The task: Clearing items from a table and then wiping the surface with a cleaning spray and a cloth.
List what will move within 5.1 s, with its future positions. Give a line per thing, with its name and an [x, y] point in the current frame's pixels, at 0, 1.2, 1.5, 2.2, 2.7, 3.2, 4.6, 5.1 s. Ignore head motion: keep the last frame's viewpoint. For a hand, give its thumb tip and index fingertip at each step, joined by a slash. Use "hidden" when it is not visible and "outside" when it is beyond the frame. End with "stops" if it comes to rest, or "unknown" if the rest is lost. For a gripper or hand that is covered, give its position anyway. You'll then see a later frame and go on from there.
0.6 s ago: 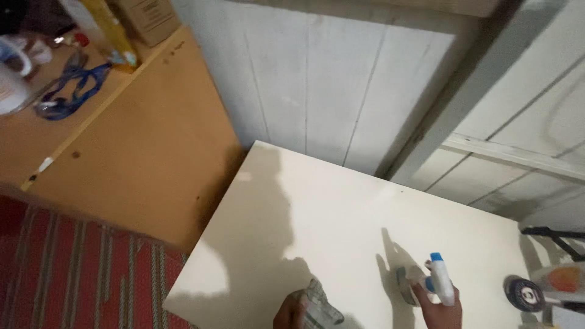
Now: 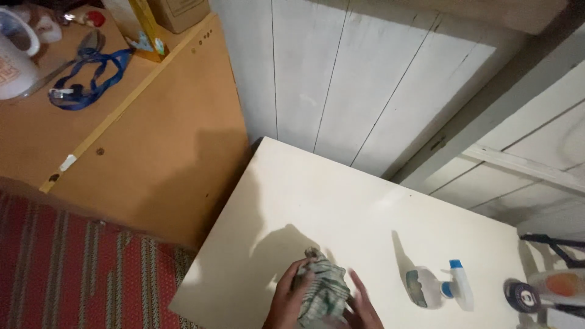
green checked cloth: [322, 291] [313, 242] [314, 188] [306, 179] [278, 204] [259, 179] [321, 203] [321, 206]
left hand: [306, 269]/[310, 262] [301, 233]/[296, 223] [268, 131]/[263, 132] [317, 118]/[323, 119] [204, 128]/[202, 115] [286, 128]/[285, 119] [269, 167]/[274, 161] [265, 175]/[268, 165]
right hand: [339, 311]/[341, 290] [354, 221]/[348, 215] [399, 236]/[390, 222] [302, 193]/[334, 141] [455, 140]/[442, 137] [280, 195]/[286, 164] [391, 190]/[382, 197] [391, 193]/[404, 187]

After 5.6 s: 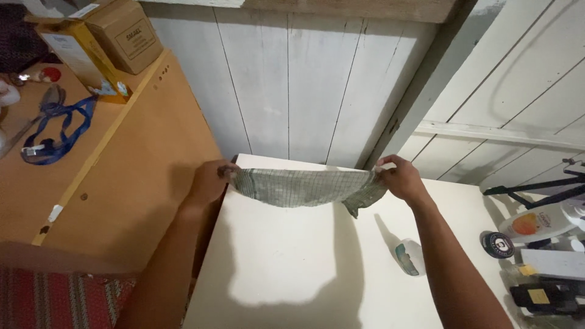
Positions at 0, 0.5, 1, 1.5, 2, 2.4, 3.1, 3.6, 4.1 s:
green checked cloth: [306, 187] [304, 187] [316, 192] [311, 218] [332, 210] [325, 193] [308, 227] [308, 217] [297, 217]
left hand: [230, 175]/[238, 168] [226, 165]/[223, 167] [295, 176]/[293, 177] [293, 186]/[291, 178] [292, 195]/[295, 194] [284, 163]/[278, 159] [276, 216]/[279, 207] [282, 196]/[277, 197] [329, 236]/[326, 221]
right hand: [378, 171]/[380, 166] [378, 173]/[383, 173] [341, 175]/[336, 177] [324, 200]/[318, 199] [359, 164]/[355, 171] [362, 153]/[364, 152] [330, 227]/[329, 216] [330, 201]/[330, 205] [321, 204]/[310, 213]

